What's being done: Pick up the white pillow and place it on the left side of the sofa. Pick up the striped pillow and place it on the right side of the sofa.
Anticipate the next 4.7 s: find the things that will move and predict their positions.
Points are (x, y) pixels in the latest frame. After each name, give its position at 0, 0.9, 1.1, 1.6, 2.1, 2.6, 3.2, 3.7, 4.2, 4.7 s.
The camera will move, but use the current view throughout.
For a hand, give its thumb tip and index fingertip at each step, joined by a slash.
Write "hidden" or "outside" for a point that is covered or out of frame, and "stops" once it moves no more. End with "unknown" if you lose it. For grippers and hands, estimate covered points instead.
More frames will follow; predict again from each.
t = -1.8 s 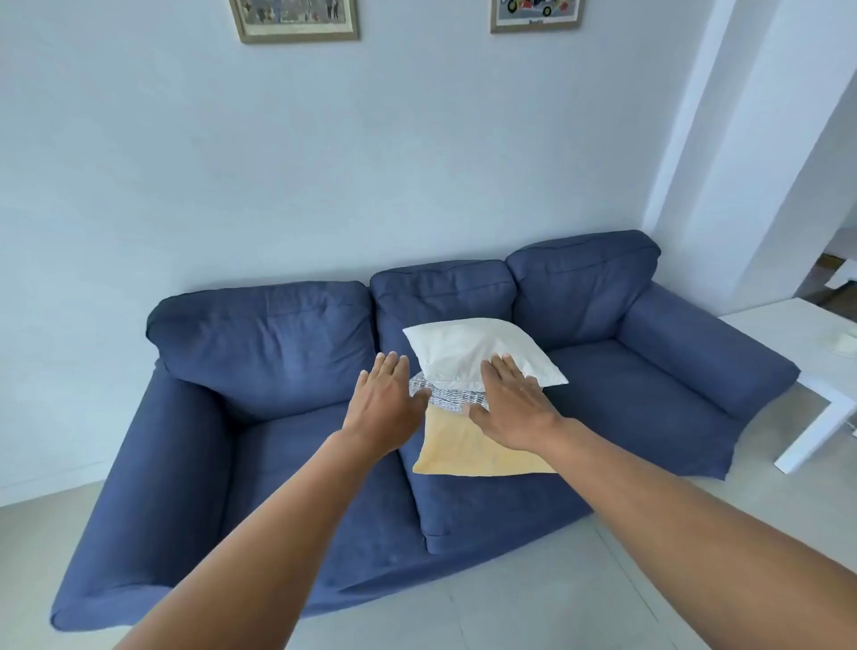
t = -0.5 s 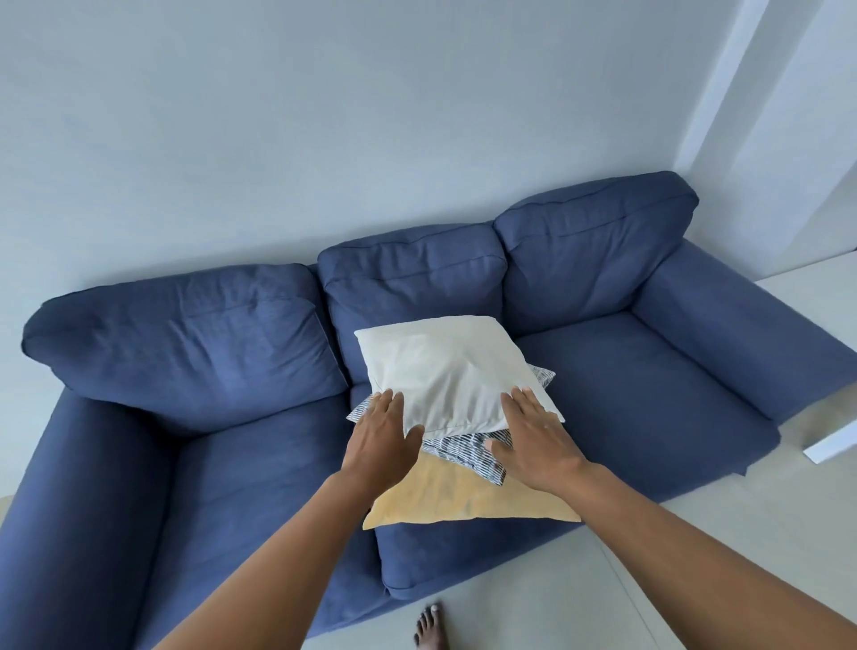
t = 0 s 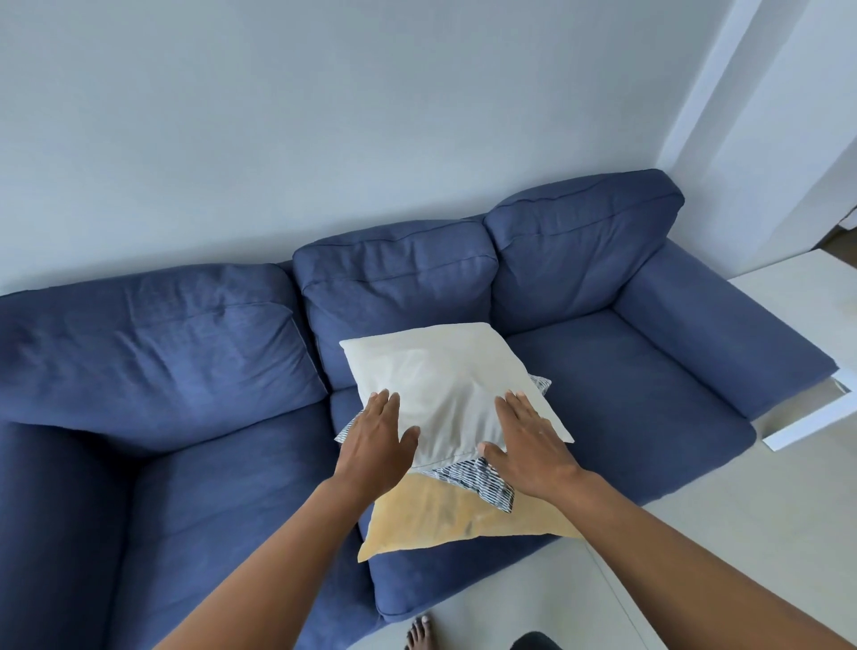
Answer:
white pillow: (446, 393) (443, 396) (449, 405) (397, 420) (260, 463) (206, 485) (217, 484) (225, 455) (219, 427) (203, 425)
left hand: (413, 423)/(390, 389) (412, 425)/(393, 433) (422, 434)/(403, 442) (341, 465)/(337, 445) (109, 531)/(111, 510) (24, 522)/(33, 521) (57, 489)/(69, 486) (65, 429)/(80, 433) (76, 423)/(84, 424) (124, 459)/(128, 439)
right hand: (487, 438)/(501, 395) (499, 392)/(521, 395) (514, 382)/(530, 404) (444, 365)/(446, 366) (278, 419)/(284, 425) (211, 424)/(215, 432) (202, 422)/(213, 435) (203, 382)/(217, 391) (167, 388)/(198, 383) (214, 430)/(252, 405)

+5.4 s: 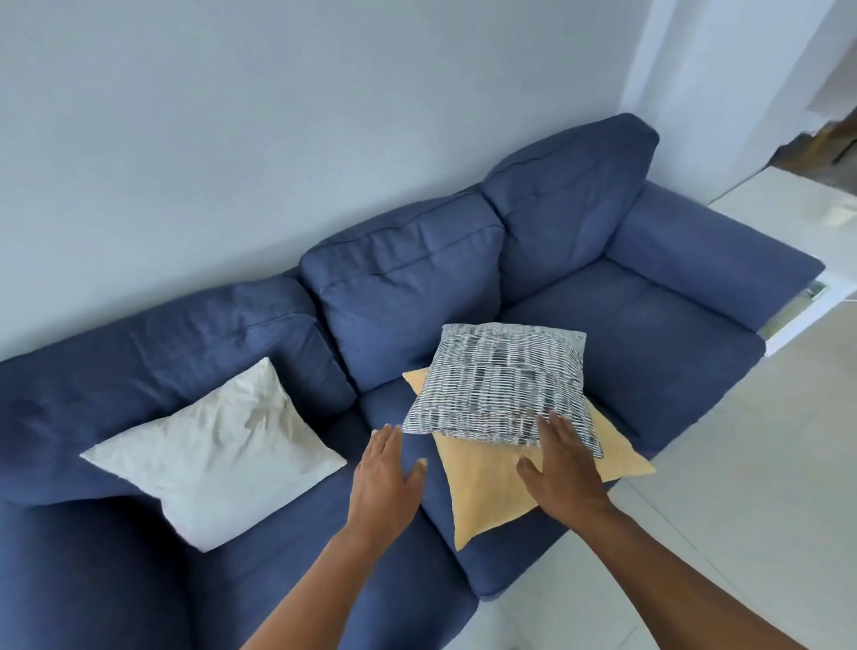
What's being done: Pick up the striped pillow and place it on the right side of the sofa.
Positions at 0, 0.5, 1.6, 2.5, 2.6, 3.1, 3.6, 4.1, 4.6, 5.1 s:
black and white striped pillow: (505, 383) (505, 383) (521, 401) (675, 339) (701, 341) (721, 308) (711, 265) (655, 248) (639, 269) (634, 283)
left hand: (420, 455)/(395, 420) (462, 409)/(458, 392) (485, 365)/(480, 375) (661, 337)/(657, 321) (690, 333)/(682, 318) (726, 289)/(708, 283) (718, 233)/(697, 233) (691, 216)/(666, 221) (640, 239)/(628, 241) (600, 247)/(605, 254)
right hand: (521, 455)/(540, 414) (557, 429)/(575, 398) (566, 350)/(572, 356) (820, 302)/(813, 299) (849, 306)/(845, 298) outside (816, 218)/(818, 211) (730, 194)/(726, 193) (687, 203)/(686, 207) (654, 206)/(644, 211)

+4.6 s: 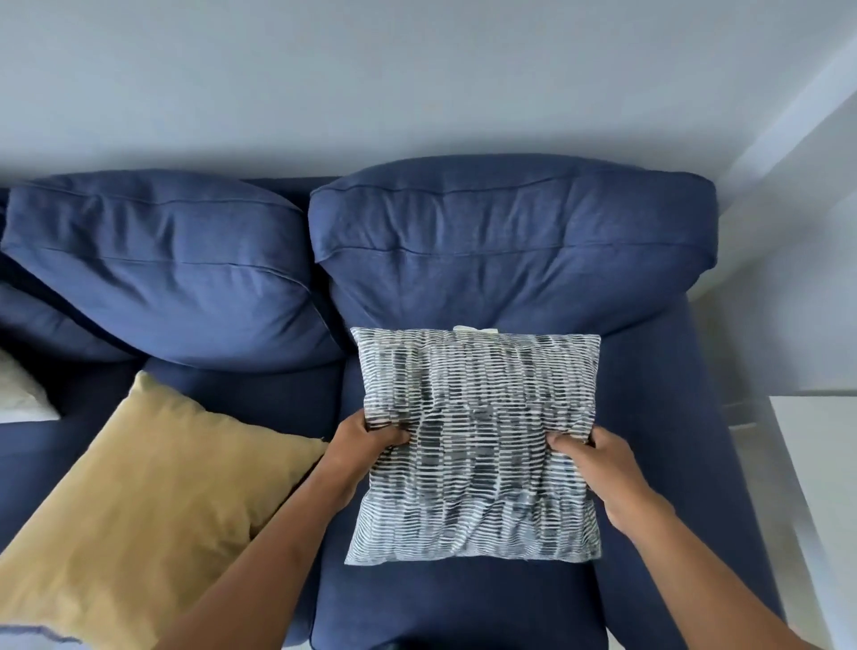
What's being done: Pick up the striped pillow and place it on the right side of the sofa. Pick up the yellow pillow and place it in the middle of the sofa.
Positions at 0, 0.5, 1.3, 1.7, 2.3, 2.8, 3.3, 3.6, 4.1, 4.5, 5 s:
black and white striped pillow: (477, 445) (489, 445) (481, 348) stops
yellow pillow: (154, 516) (154, 516) (154, 516) (154, 516) (154, 516) (154, 516) (154, 516) (154, 516) (154, 516) (163, 512) (96, 488)
left hand: (404, 439)/(401, 424) (411, 387)/(419, 400) (433, 358)/(428, 351) (419, 390)/(408, 389) (353, 495)/(337, 477) outside/(147, 647) outside outside outside outside outside
right hand: (548, 433)/(552, 433) (551, 380)/(544, 372) (536, 357)/(533, 348) (535, 369)/(540, 368) (470, 470)/(488, 437) (325, 607)/(363, 541) outside/(170, 635) outside/(149, 607) outside/(205, 605) outside/(173, 623) (90, 515)/(112, 517)

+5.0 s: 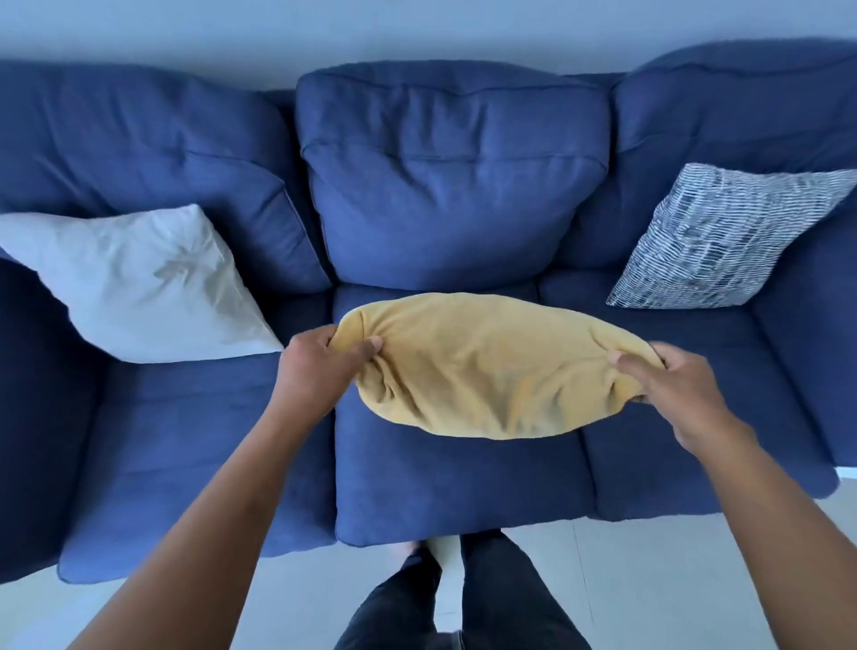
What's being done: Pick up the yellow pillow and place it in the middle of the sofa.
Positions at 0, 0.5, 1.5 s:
yellow pillow: (493, 365) (474, 324) (470, 280)
left hand: (377, 341)/(353, 361) (426, 330)/(404, 302) (416, 240)/(397, 260)
right hand: (614, 354)/(616, 360) (573, 299)/(568, 292) (540, 237)/(549, 254)

